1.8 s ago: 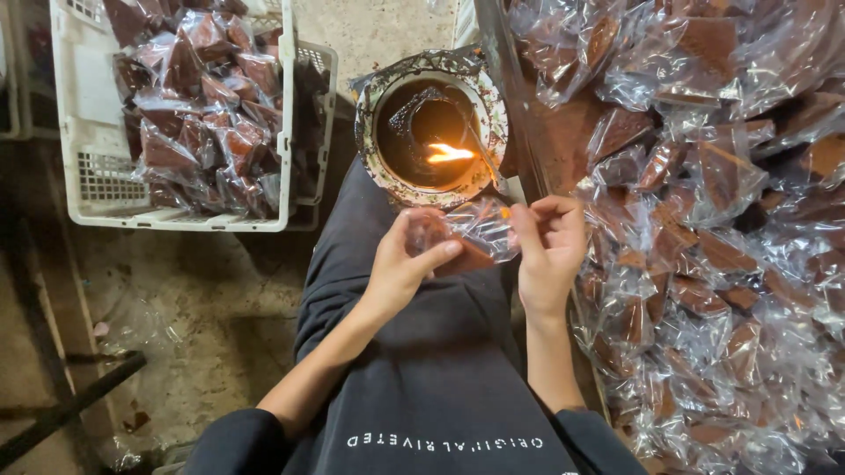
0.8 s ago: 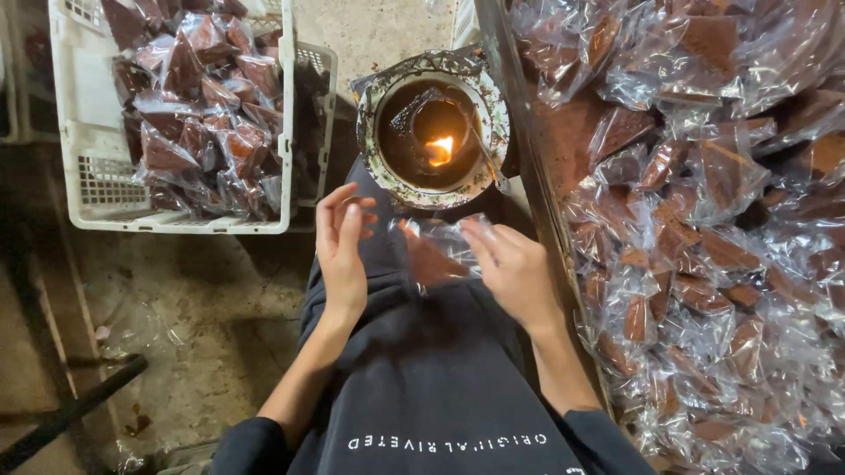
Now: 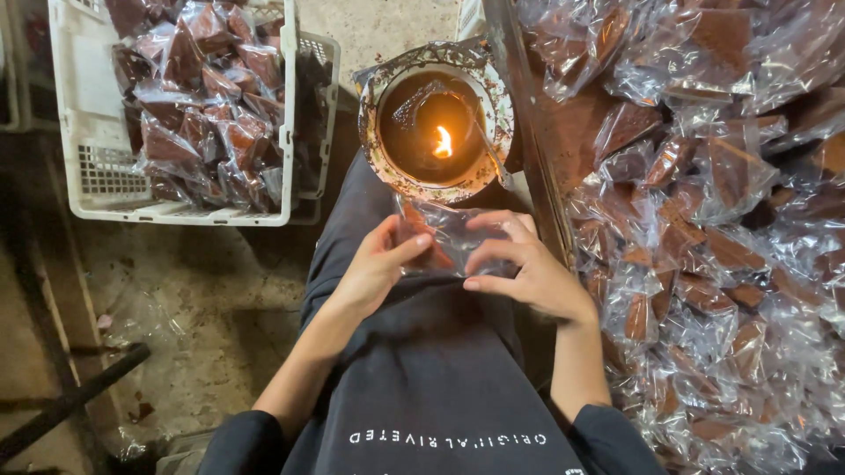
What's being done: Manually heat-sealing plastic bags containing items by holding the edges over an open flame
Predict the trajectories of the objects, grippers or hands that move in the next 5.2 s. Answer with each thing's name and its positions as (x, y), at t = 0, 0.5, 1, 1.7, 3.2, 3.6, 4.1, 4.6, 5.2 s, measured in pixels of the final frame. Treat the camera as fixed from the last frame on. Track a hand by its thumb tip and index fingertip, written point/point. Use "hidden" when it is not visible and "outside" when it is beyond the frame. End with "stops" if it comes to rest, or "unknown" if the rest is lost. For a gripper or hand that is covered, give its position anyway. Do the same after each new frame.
clear plastic bag with brown wedge: (440, 237) (431, 233) (418, 218) (308, 131) hidden hidden hidden hidden hidden
clear plastic bag with brown wedge: (626, 128) (626, 128) (626, 128) (626, 128) (393, 200) (402, 211) (458, 278) (460, 229) (412, 225)
left hand: (430, 239)/(422, 230) (413, 216)/(399, 217) (392, 187)/(388, 196) (273, 143)/(323, 125) (386, 194)/(371, 166) (425, 216)/(389, 164) (424, 233)/(428, 216) (424, 223)/(425, 218) (376, 189)/(372, 197)
right hand: (464, 287)/(467, 270) (461, 238)/(490, 179) (430, 208)/(426, 216) (552, 139)/(560, 138) (412, 291)/(432, 228) (402, 308)/(424, 232) (497, 231)/(452, 239) (509, 202)/(529, 194) (426, 233)/(431, 230)

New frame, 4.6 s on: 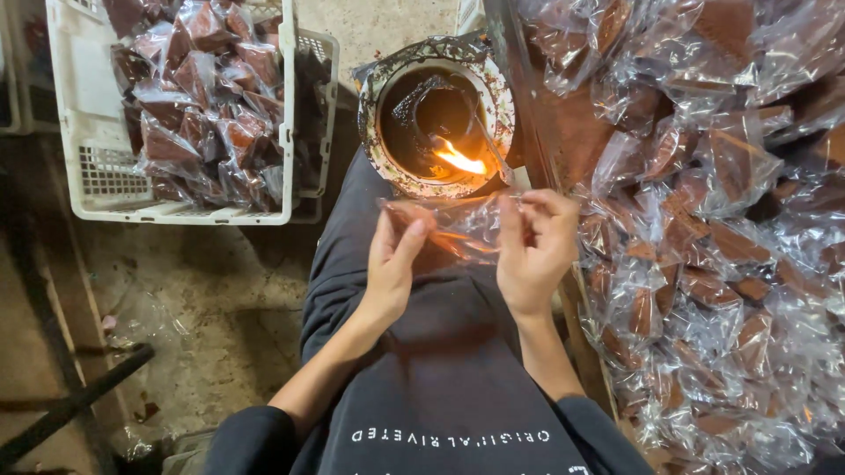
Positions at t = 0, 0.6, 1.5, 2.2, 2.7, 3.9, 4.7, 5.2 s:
clear plastic bag with brown wedge: (456, 228) (408, 226) (256, 138) hidden hidden hidden hidden hidden
clear plastic bag with brown wedge: (617, 161) (617, 161) (613, 156) (495, 241) (453, 235) (454, 247) (440, 236) hidden
left hand: (421, 223)/(422, 218) (373, 190)/(369, 199) (245, 164)/(283, 160) (493, 250)/(491, 216) (452, 231)/(450, 206) (461, 268)/(457, 243) (447, 253)/(451, 203) (247, 147)/(252, 130)
right hand: (505, 200)/(525, 192) (423, 233)/(428, 230) (596, 154)/(623, 146) (564, 205)/(537, 238) (479, 236)/(507, 201) (479, 222)/(495, 210) (438, 243)/(451, 238) (724, 144)/(797, 117)

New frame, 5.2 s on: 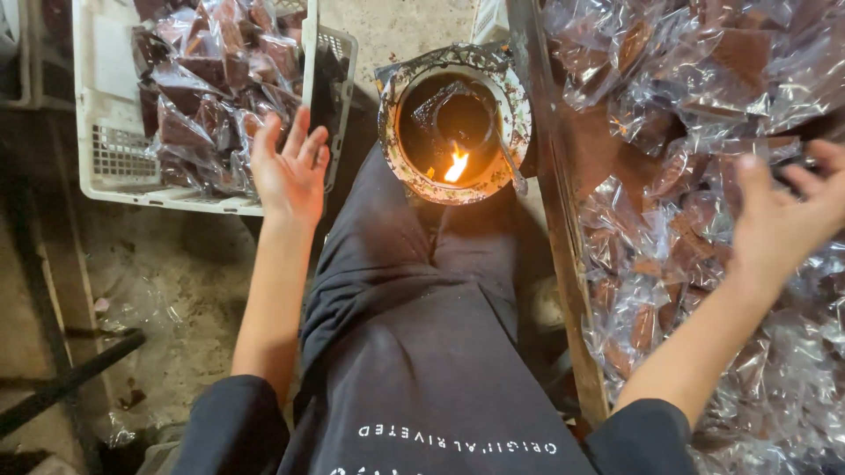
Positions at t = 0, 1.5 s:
left hand: (270, 126)/(275, 111) (500, 267)/(488, 194)
right hand: (746, 163)/(823, 142) (609, 229)/(673, 199)

